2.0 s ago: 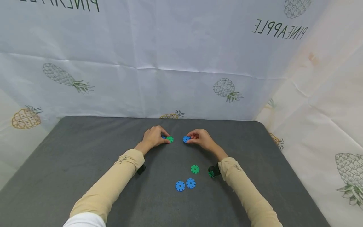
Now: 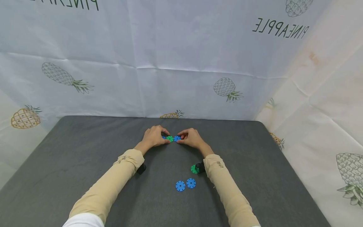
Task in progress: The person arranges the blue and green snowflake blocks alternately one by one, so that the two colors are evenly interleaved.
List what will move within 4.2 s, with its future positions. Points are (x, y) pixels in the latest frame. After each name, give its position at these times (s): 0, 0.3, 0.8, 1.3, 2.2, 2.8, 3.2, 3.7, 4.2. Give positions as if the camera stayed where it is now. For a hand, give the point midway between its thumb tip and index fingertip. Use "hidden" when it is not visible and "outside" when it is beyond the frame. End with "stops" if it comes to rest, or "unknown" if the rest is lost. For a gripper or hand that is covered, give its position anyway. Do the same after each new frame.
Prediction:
left hand: (169, 139) (171, 139) (174, 139) stops
right hand: (177, 140) (181, 139) (184, 143) (189, 160) (217, 184) (221, 177) (217, 174) (214, 173) (213, 175)

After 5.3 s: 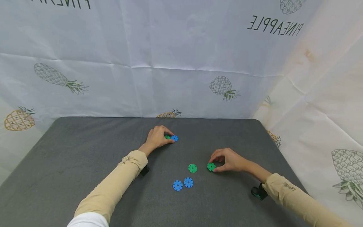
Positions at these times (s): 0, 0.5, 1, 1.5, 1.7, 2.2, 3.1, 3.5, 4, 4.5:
green snowflake block: (212, 166) (210, 158) (205, 147) (200, 140) (196, 139) (191, 138) (182, 138) stops
right hand: (212, 169) (210, 161) (206, 149) (201, 142) (197, 141) (191, 140) (181, 140) (181, 140) (181, 138) (188, 139)

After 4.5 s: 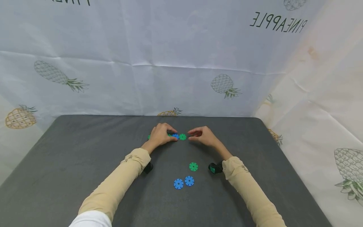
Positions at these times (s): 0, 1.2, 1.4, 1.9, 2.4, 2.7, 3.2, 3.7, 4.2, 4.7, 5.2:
right hand: (189, 137) (195, 184) (194, 187) (189, 185) (188, 184) (188, 184) (188, 184) (189, 185) (190, 185) (192, 186) (194, 183)

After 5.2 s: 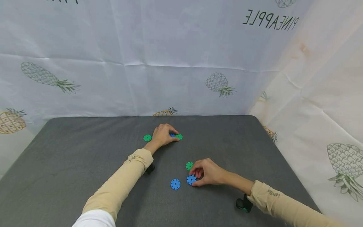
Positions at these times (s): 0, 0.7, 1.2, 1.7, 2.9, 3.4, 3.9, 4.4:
blue snowflake block: (191, 180) (193, 164) (194, 148) (190, 140) (186, 136) stops
right hand: (190, 183) (193, 167) (194, 151) (191, 142) (186, 138) (186, 138) (186, 137) (190, 136)

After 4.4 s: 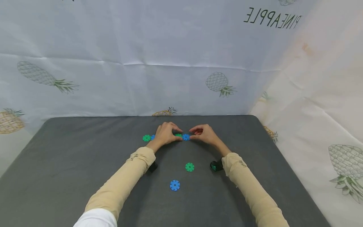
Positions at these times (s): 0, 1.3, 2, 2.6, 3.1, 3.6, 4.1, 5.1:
green snowflake block: (189, 167) (189, 167) (190, 168) (191, 166) (195, 161) (199, 154) (200, 147) (195, 138)
right hand: (190, 136) (189, 166) (190, 169) (191, 167) (196, 163) (200, 156) (201, 149) (195, 140)

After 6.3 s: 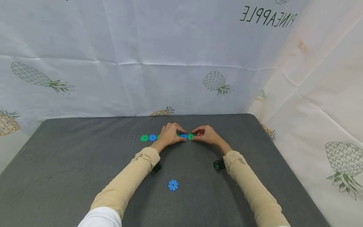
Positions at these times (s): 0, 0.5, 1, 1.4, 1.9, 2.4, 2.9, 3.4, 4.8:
right hand: (192, 137) (196, 146) (184, 172) (177, 178) (174, 182) (173, 184) (173, 184) (172, 186) (175, 187)

